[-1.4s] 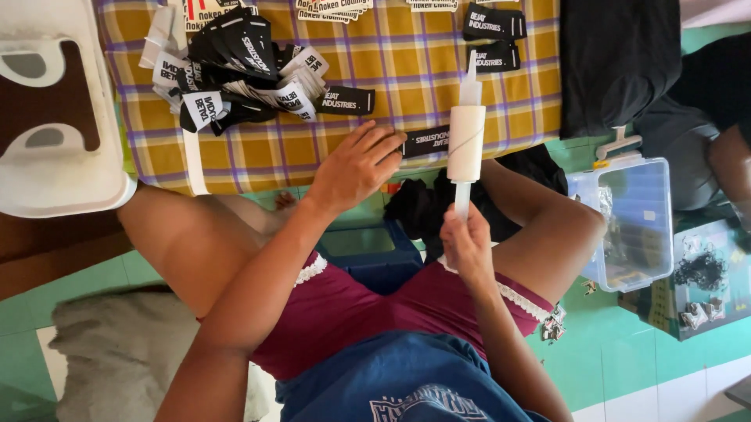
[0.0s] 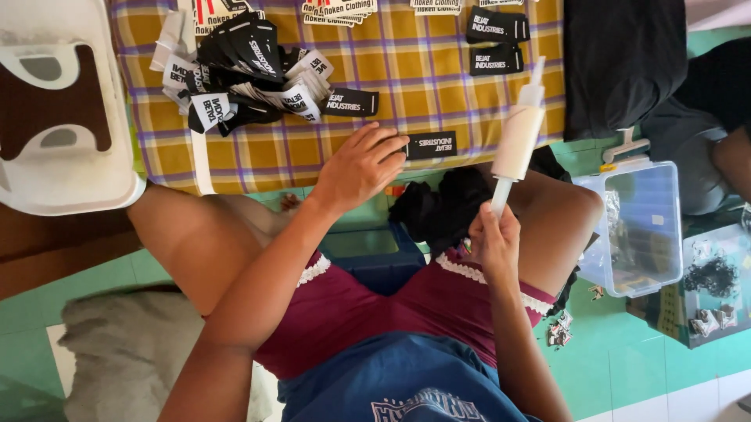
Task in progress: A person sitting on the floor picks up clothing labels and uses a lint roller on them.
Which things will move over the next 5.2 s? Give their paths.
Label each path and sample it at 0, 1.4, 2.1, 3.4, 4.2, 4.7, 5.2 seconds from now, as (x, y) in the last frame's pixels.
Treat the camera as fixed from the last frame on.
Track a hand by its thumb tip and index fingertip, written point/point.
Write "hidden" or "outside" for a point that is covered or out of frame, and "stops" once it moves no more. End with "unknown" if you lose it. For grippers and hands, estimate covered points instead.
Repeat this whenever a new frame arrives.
lint roller: (518, 143) (452, 146) (441, 151) (598, 32) (654, 51) (661, 51) (613, 41)
black clothing label: (428, 145) (421, 145) (416, 145) (422, 142) (469, 121) (495, 56) (491, 60)
left hand: (401, 166)/(401, 159) (403, 164)/(405, 157) (404, 164)/(404, 160) (413, 175)/(406, 158) (494, 123)/(496, 120) (506, 54)/(496, 62) (421, 115)/(415, 111)
right hand: (488, 201)/(477, 221) (454, 215)/(445, 229) (449, 218)/(439, 231) (561, 113)/(548, 136) (594, 119)/(568, 123) (604, 118)/(576, 125) (566, 112)/(543, 119)

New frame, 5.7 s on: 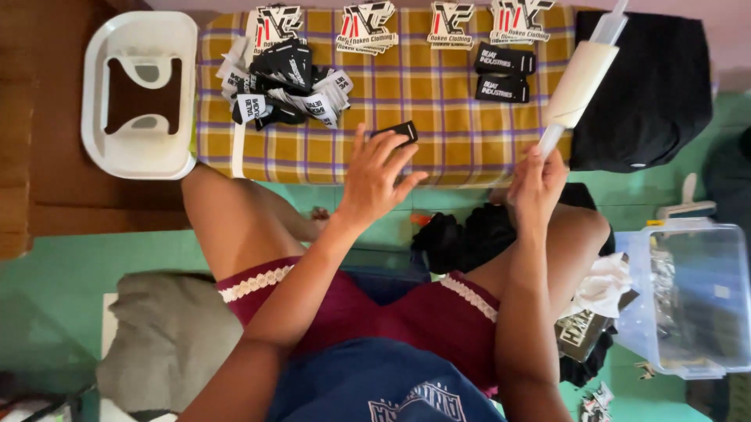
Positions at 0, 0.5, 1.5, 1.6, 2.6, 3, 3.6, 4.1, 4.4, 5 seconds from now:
lint roller: (581, 86) (448, 136) (407, 148) (410, 147) (476, 150) (477, 148) (441, 139) (444, 131) (450, 130) (461, 129)
black clothing label: (397, 135) (409, 151) (419, 151) (420, 151) (413, 147) stops
left hand: (429, 174)/(417, 146) (404, 180)/(400, 153) (379, 170)/(387, 160) (378, 170)/(387, 160) (441, 194)/(425, 152) (422, 188)/(414, 161) (411, 178)/(404, 169) (399, 169)/(398, 164) (389, 162)/(386, 155) (388, 163)/(386, 157)
right hand: (541, 151)/(522, 156) (442, 200)/(429, 206) (413, 205)/(400, 214) (415, 206)/(402, 214) (460, 217)/(449, 222) (462, 214)/(450, 220) (440, 207)/(428, 212) (450, 190)/(446, 198) (450, 196)/(440, 202) (458, 194)/(448, 200)

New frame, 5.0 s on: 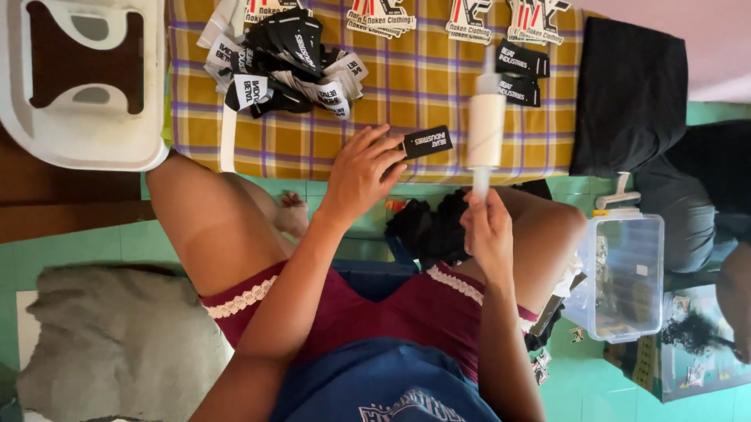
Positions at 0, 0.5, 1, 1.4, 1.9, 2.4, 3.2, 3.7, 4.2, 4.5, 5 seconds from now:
lint roller: (486, 131) (438, 138) (427, 142) (481, 129) (462, 133) (451, 139) (487, 126) (643, 47) (626, 53) (629, 55) (641, 55)
black clothing label: (426, 142) (417, 143) (428, 140) (430, 140) (428, 140) (421, 142) (431, 140) (442, 143) (443, 143) (531, 85) (526, 88)
left hand: (407, 163)/(405, 155) (407, 160)/(404, 159) (407, 160)/(406, 159) (408, 161)/(408, 156) (407, 162)/(407, 157) (408, 161)/(408, 157) (408, 161)/(409, 158) (429, 141)/(447, 140) (446, 132)/(456, 132) (524, 88)/(522, 74) (516, 86)/(513, 73)
right hand: (478, 198)/(465, 203) (452, 201)/(438, 209) (444, 205)/(432, 211) (479, 197)/(465, 204) (468, 193)/(460, 205) (461, 204)/(454, 209) (497, 188)/(487, 197) (586, 118)/(562, 110) (579, 119)/(556, 115) (582, 119)/(559, 116) (584, 115)/(564, 115)

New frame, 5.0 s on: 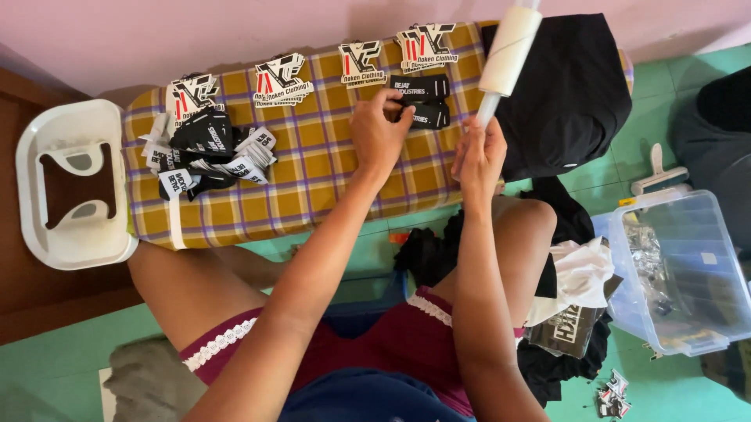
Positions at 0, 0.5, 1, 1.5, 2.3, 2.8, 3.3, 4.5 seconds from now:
lint roller: (509, 52) (485, 36) (457, 49) (406, 69) (392, 71) (398, 72) (388, 74) (389, 75)
stack of black clothing labels: (427, 116) (421, 113) (408, 136) (370, 164) (343, 156) (344, 164) (352, 182) (346, 172)
left hand: (412, 111)/(404, 101) (411, 121)/(395, 113) (396, 142)/(397, 123) (364, 167)/(363, 152) (355, 145)/(359, 142) (352, 161)/(356, 139) (359, 172)/(363, 144) (360, 167)/(358, 156)
right hand: (479, 121)/(464, 126) (437, 118)/(470, 105) (419, 143)/(445, 132) (378, 173)/(405, 153) (352, 168)/(377, 153) (358, 174)/(388, 158) (369, 161)/(384, 158) (366, 169)/(387, 160)

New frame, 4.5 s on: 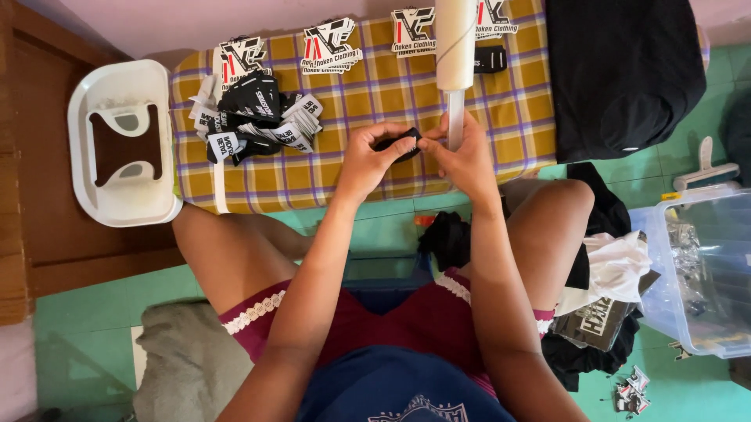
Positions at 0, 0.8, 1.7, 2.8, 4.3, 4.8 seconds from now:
lint roller: (455, 41) (477, 42) (465, 61) (373, 158) (509, 108) (594, 87)
stack of black clothing labels: (399, 144) (402, 138) (383, 154) (374, 157) (382, 157) (389, 157)
left hand: (415, 138)/(413, 128) (411, 126)/(411, 121) (382, 156)/(380, 141) (359, 175)/(355, 167) (383, 160)/(391, 144) (383, 145)/(396, 142)
right hand: (419, 142)/(442, 133) (421, 131)/(446, 130) (421, 151)/(448, 149) (392, 214)/(382, 228) (486, 174)/(469, 178) (543, 154)/(522, 152)

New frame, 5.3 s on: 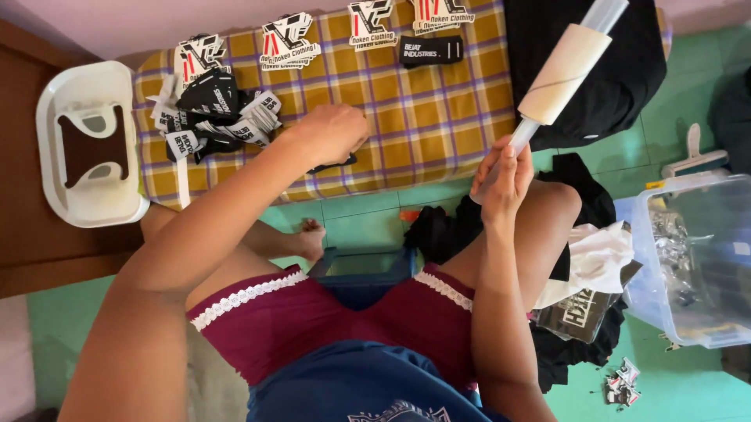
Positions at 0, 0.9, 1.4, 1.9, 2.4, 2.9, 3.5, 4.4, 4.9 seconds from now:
lint roller: (564, 75) (551, 73) (549, 76) (548, 75) (549, 75) (547, 75) (549, 76) (486, 74) (478, 78)
stack of black clothing labels: (334, 161) (430, 99) (440, 87) stops
left hand: (343, 156)/(345, 153) (416, 89)/(410, 84) (418, 92)/(410, 80) (433, 68)/(435, 55) (436, 72)/(433, 59) (437, 72)/(428, 60) (438, 71)/(433, 59) (406, 69)/(405, 49) (408, 76)/(403, 61)
right hand: (516, 147)/(495, 145) (510, 145)/(490, 145) (509, 145)/(490, 147) (505, 145)/(488, 150) (505, 144)/(490, 150) (505, 145)/(488, 151) (506, 146)/(489, 151) (461, 162)/(449, 143) (469, 154)/(456, 140)

